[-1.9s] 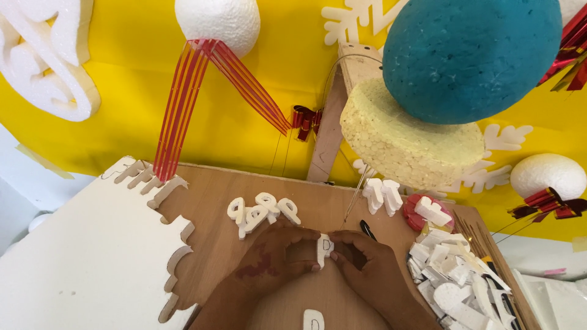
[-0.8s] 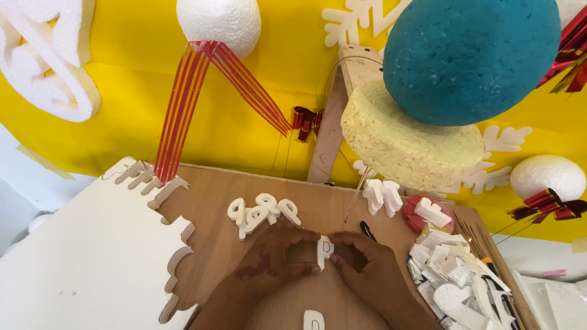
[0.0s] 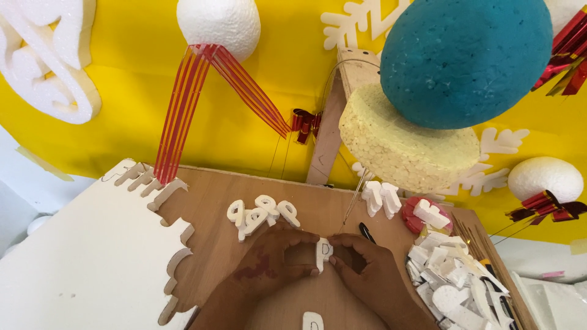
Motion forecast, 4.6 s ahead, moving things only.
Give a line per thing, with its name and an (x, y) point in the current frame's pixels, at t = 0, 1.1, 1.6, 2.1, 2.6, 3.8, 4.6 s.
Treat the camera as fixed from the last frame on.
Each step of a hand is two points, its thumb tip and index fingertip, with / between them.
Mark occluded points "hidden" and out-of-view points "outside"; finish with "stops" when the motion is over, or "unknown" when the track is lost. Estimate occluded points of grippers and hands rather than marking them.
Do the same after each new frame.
white foam letter P: (324, 252) (322, 243) (328, 242) (322, 240) (324, 225) (320, 241) (321, 248)
left hand: (317, 272)/(318, 240) (306, 253)/(324, 247) (312, 240)/(317, 237) (314, 244)/(320, 238) (309, 235)/(314, 227) (304, 265)/(313, 234) (316, 266)/(316, 235)
right hand: (333, 259)/(330, 241) (333, 252)/(331, 237) (332, 251)/(329, 237) (335, 245)/(328, 238) (355, 231)/(353, 229) (334, 247)/(325, 238) (332, 253)/(324, 241)

